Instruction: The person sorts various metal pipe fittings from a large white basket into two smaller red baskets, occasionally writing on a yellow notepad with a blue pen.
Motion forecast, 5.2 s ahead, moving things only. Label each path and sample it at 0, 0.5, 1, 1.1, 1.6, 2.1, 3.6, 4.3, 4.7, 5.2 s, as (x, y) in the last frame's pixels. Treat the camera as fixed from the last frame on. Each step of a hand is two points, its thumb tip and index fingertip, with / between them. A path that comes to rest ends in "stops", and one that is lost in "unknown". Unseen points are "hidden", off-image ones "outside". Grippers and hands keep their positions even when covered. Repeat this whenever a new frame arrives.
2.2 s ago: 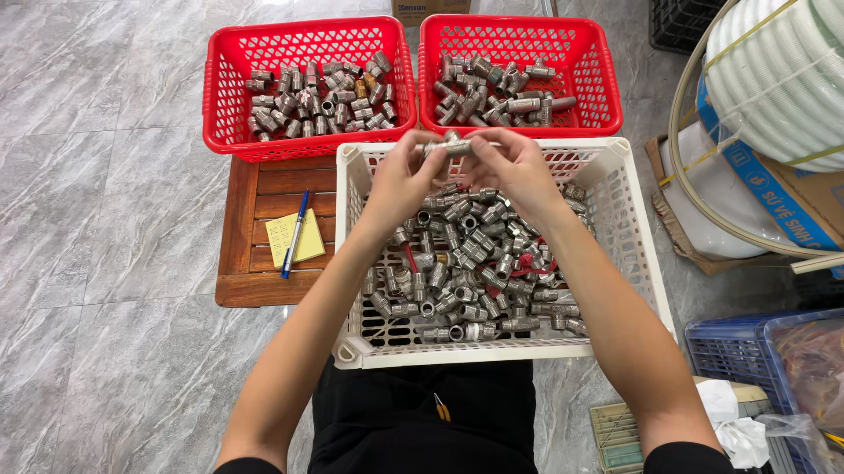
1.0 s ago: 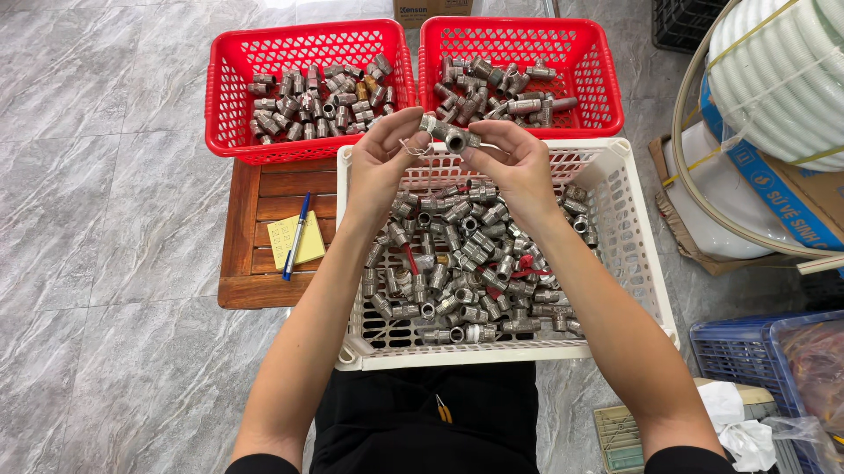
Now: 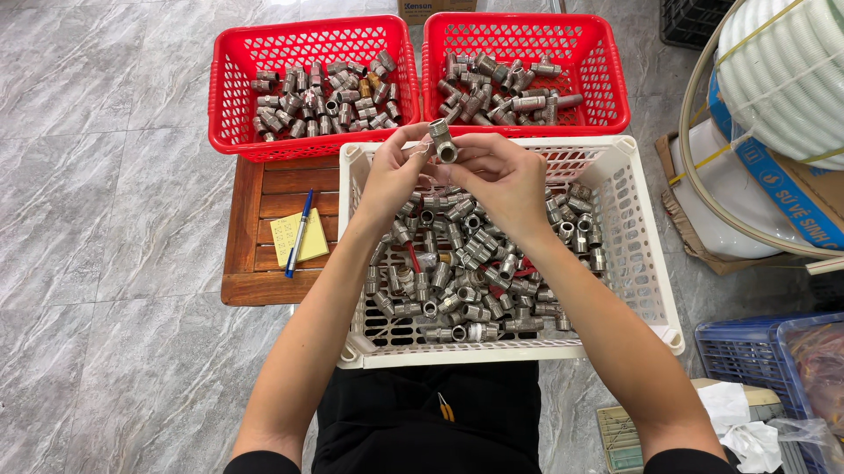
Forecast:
silver tee pipe fitting with white tape: (442, 141) (450, 139) (435, 133) (440, 138) (445, 146) (452, 144) (430, 134) (431, 118) (432, 121) (447, 116)
left hand: (430, 143)/(435, 128) (438, 142)/(459, 130) (458, 164)/(421, 90) (457, 164)/(429, 94) (471, 175)/(439, 104) (472, 178)/(439, 107) (429, 152)/(454, 125) (448, 167)/(424, 92) (456, 174)/(423, 88) (444, 152)/(419, 90)
right hand: (444, 169)/(456, 139) (450, 164)/(461, 139) (468, 145)/(463, 121) (460, 148)/(456, 124) (466, 139)/(445, 139) (471, 140)/(450, 126) (434, 181)/(455, 137) (445, 171)/(450, 132) (451, 162)/(461, 128) (466, 137)/(458, 127)

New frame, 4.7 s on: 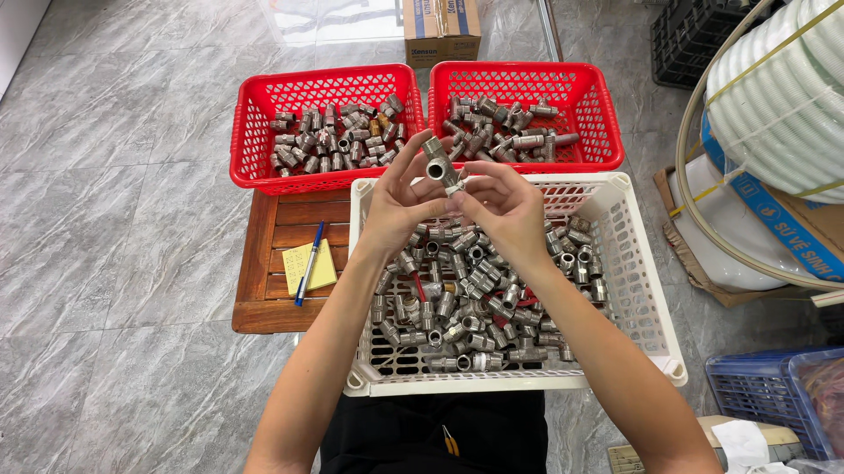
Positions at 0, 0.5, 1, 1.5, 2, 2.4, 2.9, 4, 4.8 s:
silver tee pipe fitting with white tape: (440, 166) (449, 161) (541, 131) (532, 120) stops
yellow notepad: (310, 267) (310, 267) (310, 267) (310, 267) (310, 267) (307, 267) (299, 257) (413, 218) (411, 216)
blue and silver pen: (310, 263) (310, 263) (310, 263) (310, 263) (310, 263) (309, 264) (310, 259) (538, 197) (470, 255)
left hand: (461, 209)/(431, 132) (450, 189)/(427, 134) (443, 191)/(453, 176) (446, 204)/(457, 193) (320, 195)/(307, 196) (320, 279)/(284, 281) (312, 266)/(287, 262) (428, 228)/(417, 212) (431, 228)/(421, 211)
right hand: (456, 198)/(465, 168) (470, 176)/(463, 166) (567, 130)/(558, 120) (575, 113)/(607, 105) (492, 152)/(494, 157) (466, 186)/(464, 181) (462, 201)/(462, 195) (499, 166)/(487, 159) (433, 225)/(443, 227)

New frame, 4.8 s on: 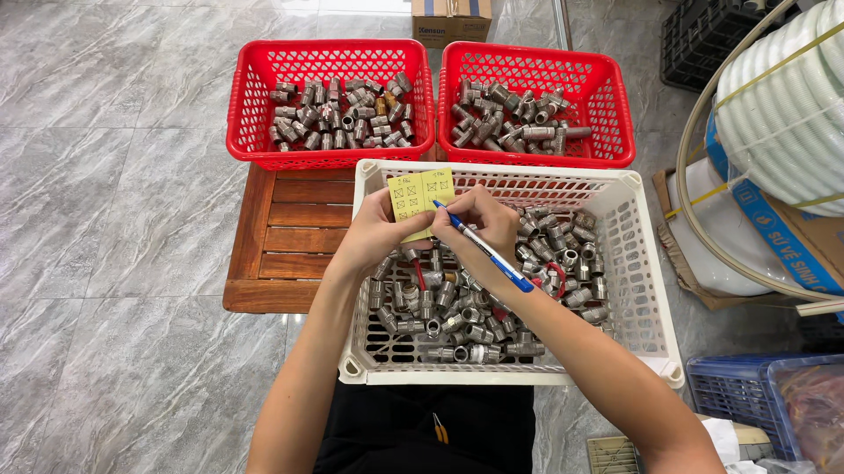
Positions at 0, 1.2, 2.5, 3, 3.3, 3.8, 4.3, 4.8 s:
yellow notepad: (423, 201) (424, 202) (423, 203) (428, 218) (357, 199) (324, 234) stops
blue and silver pen: (483, 246) (478, 246) (489, 244) (431, 222) (350, 209) (328, 227) (321, 230) (321, 230)
left hand: (441, 214)/(431, 196) (442, 219)/(436, 198) (440, 216)/(432, 199) (450, 232)/(441, 215) (373, 200)/(360, 192) (342, 224)/(306, 223) (321, 222)/(288, 218) (445, 223)/(440, 209)
right hand: (444, 212)/(453, 215) (440, 211)/(448, 216) (449, 203)/(456, 208) (461, 191)/(456, 153) (484, 171)/(487, 136) (554, 220)/(546, 215) (572, 226)/(573, 222) (582, 243)/(588, 242)

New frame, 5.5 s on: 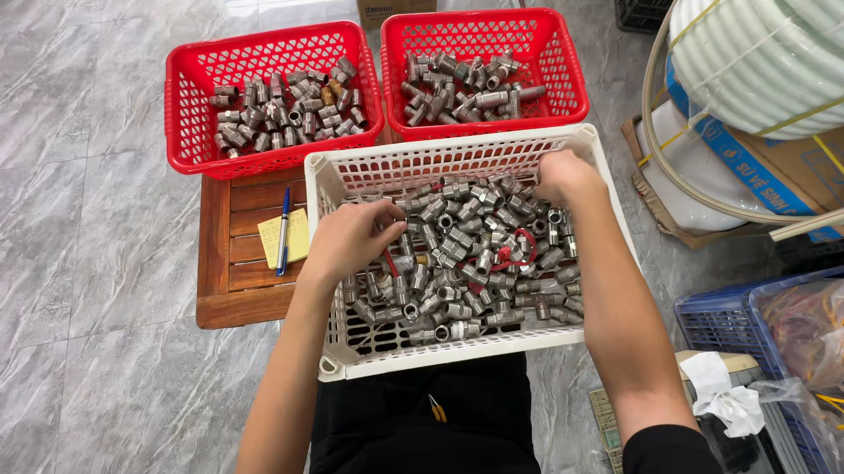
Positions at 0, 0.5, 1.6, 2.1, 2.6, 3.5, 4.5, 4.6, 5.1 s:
silver tee pipe fitting: (505, 316) (505, 316) (506, 315) (400, 176) (376, 171) (373, 180) (386, 189) (387, 190) (480, 116)
left hand: (399, 227)/(401, 221) (391, 226)/(395, 219) (392, 230)/(396, 223) (397, 199)/(388, 173) (363, 185)/(368, 162) (352, 183)/(352, 151) (379, 208)/(373, 176) (381, 210)/(373, 177) (358, 185)/(367, 175)
right hand: (544, 190)/(549, 197) (450, 257)/(451, 254) (515, 289)/(512, 296) (414, 189)/(410, 166) (388, 193)/(392, 159) (386, 193)/(385, 166) (406, 177)/(394, 176) (404, 180)/(389, 180) (490, 99)/(497, 113)

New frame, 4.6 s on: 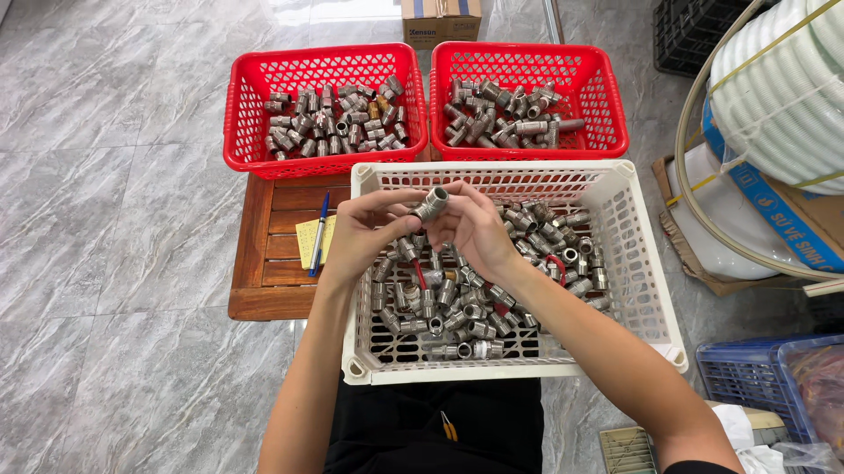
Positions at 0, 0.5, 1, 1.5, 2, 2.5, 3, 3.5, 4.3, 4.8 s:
silver tee pipe fitting: (431, 204) (526, 143) (569, 139) stops
yellow notepad: (315, 242) (315, 242) (315, 242) (315, 242) (316, 238) (297, 237) (401, 198) (421, 204) (410, 203) (412, 205)
blue and silver pen: (319, 234) (319, 234) (319, 234) (319, 234) (317, 232) (300, 232) (405, 190) (482, 194) (483, 234) (477, 241)
left hand: (425, 223)/(420, 191) (405, 197)/(414, 188) (405, 197)/(412, 190) (321, 247)/(276, 260) (325, 261)/(293, 250) (305, 253)/(291, 242) (418, 224)/(399, 197) (437, 216)/(430, 199) (424, 215)/(419, 192) (423, 215)/(421, 190)
right hand: (447, 196)/(433, 195) (538, 128)/(543, 141) (616, 138)/(643, 124) (541, 139)/(549, 118) (524, 152)/(525, 133) (492, 168)/(490, 156) (468, 180)/(458, 155) (475, 163)/(496, 150) (436, 207)/(447, 206) (441, 209)/(451, 216)

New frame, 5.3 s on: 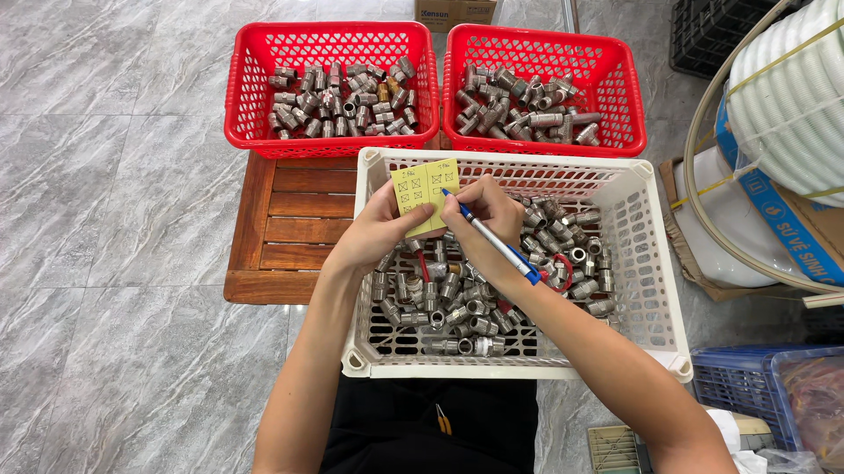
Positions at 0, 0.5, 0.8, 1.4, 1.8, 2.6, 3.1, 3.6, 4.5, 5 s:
yellow notepad: (426, 195) (427, 194) (427, 195) (432, 208) (380, 162) (321, 228) stops
blue and silver pen: (491, 236) (487, 239) (486, 241) (432, 221) (377, 170) (317, 218) (316, 236) stops
left hand: (435, 206)/(434, 180) (435, 206)/(435, 180) (436, 206)/(434, 180) (450, 212)/(449, 190) (386, 164)/(373, 145) (324, 228)/(286, 216) (397, 205)/(400, 187) (442, 246)/(438, 250) (438, 244)/(422, 235) (441, 271)/(425, 253)
right hand: (456, 198)/(465, 207) (448, 201)/(458, 210) (447, 205)/(456, 211) (465, 185)/(453, 153) (480, 173)/(477, 138) (450, 238)/(448, 239) (444, 244)/(436, 250) (461, 251)/(461, 250) (479, 220)/(470, 217) (494, 211)/(488, 206)

